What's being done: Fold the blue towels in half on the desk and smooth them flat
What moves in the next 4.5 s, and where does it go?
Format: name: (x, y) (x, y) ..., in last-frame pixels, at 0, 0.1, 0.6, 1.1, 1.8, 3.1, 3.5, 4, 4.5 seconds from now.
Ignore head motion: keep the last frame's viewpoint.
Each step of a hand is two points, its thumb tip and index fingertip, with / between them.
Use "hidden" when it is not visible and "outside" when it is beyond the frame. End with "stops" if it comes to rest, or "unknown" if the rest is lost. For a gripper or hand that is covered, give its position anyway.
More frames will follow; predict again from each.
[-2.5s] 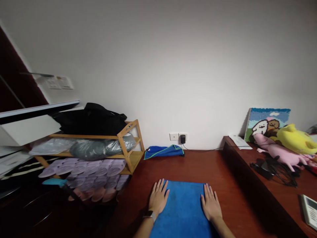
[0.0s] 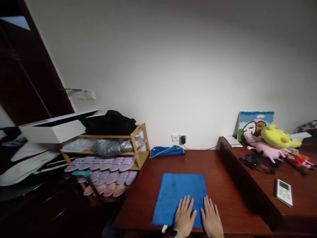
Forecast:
left hand: (194, 212)/(193, 198) (178, 210)/(176, 197) (165, 211)/(164, 198) (179, 194)/(180, 184) (168, 180)/(165, 174) (161, 193)/(159, 185) (193, 201)/(195, 191) (160, 207)/(160, 196) (151, 203)/(151, 193)
right hand: (201, 210)/(203, 199) (201, 209)/(204, 198) (198, 189)/(200, 181) (198, 181)/(200, 174) (198, 183)/(201, 176) (199, 190)/(201, 182) (200, 204)/(201, 194) (201, 206)/(203, 196) (194, 199)/(196, 190)

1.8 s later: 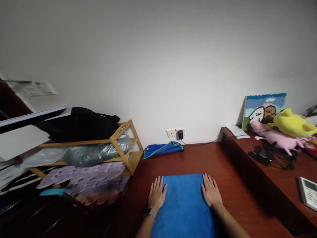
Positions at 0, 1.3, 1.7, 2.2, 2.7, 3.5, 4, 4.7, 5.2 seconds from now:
left hand: (165, 185)/(162, 177) (158, 202)/(155, 191) (198, 209)/(198, 196) (158, 223)/(157, 207) (146, 218)/(145, 205) (184, 188)/(183, 179) (172, 183)/(170, 174) (200, 189)/(198, 178) (150, 201)/(147, 191)
right hand: (202, 184)/(204, 175) (203, 194)/(205, 183) (206, 213)/(206, 198) (208, 217)/(208, 201) (198, 208)/(199, 194) (202, 181)/(205, 172) (201, 180)/(204, 171) (202, 183)/(204, 174) (202, 184)/(205, 174)

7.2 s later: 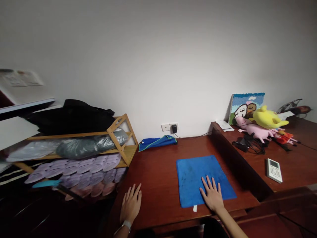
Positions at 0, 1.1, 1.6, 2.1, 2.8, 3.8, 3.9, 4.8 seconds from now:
small light blue towel: (203, 179) (181, 189) (178, 184) stops
left hand: (139, 192)/(140, 184) (138, 194)/(139, 185) (138, 193)/(138, 185) (169, 175)/(169, 170) (168, 176)/(165, 168) (179, 173)/(177, 165) (170, 173)/(167, 166) (178, 174)/(175, 166)
right hand: (200, 188)/(202, 177) (174, 203)/(180, 190) (196, 172)/(198, 165) (195, 172)/(195, 164) (195, 173)/(195, 166) (193, 169)/(195, 162) stops

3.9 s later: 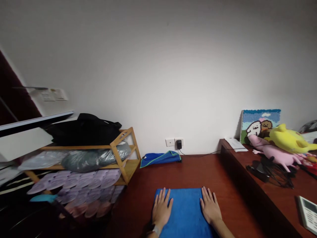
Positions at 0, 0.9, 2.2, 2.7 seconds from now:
left hand: (173, 199)/(170, 189) (182, 202)/(179, 191) (130, 222)/(131, 208) (129, 222)/(131, 209)
right hand: (200, 199)/(201, 188) (200, 197)/(201, 187) (197, 203)/(198, 191) (178, 231)/(183, 214)

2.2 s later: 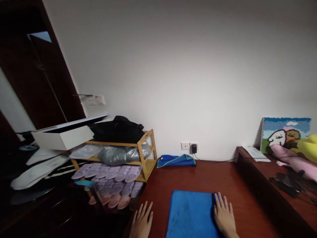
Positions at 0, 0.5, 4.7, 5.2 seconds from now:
small light blue towel: (194, 218) (201, 219) (232, 178) (232, 178)
blue towel with green trim: (177, 161) (177, 161) outside outside
left hand: (151, 214)/(151, 202) (151, 213)/(151, 202) outside outside
right hand: (214, 207)/(215, 196) (196, 231)/(200, 216) outside outside

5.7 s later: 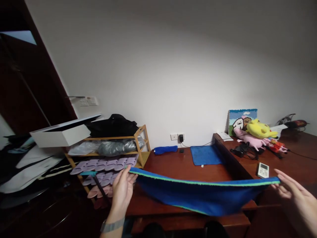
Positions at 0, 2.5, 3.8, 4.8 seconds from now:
blue towel with green trim: (201, 196) (181, 190) stops
left hand: (131, 167)/(128, 168) (136, 207)/(137, 210) unknown
right hand: (277, 174)/(276, 171) (220, 194)/(219, 191) (220, 188)/(220, 182) (210, 163)/(211, 166)

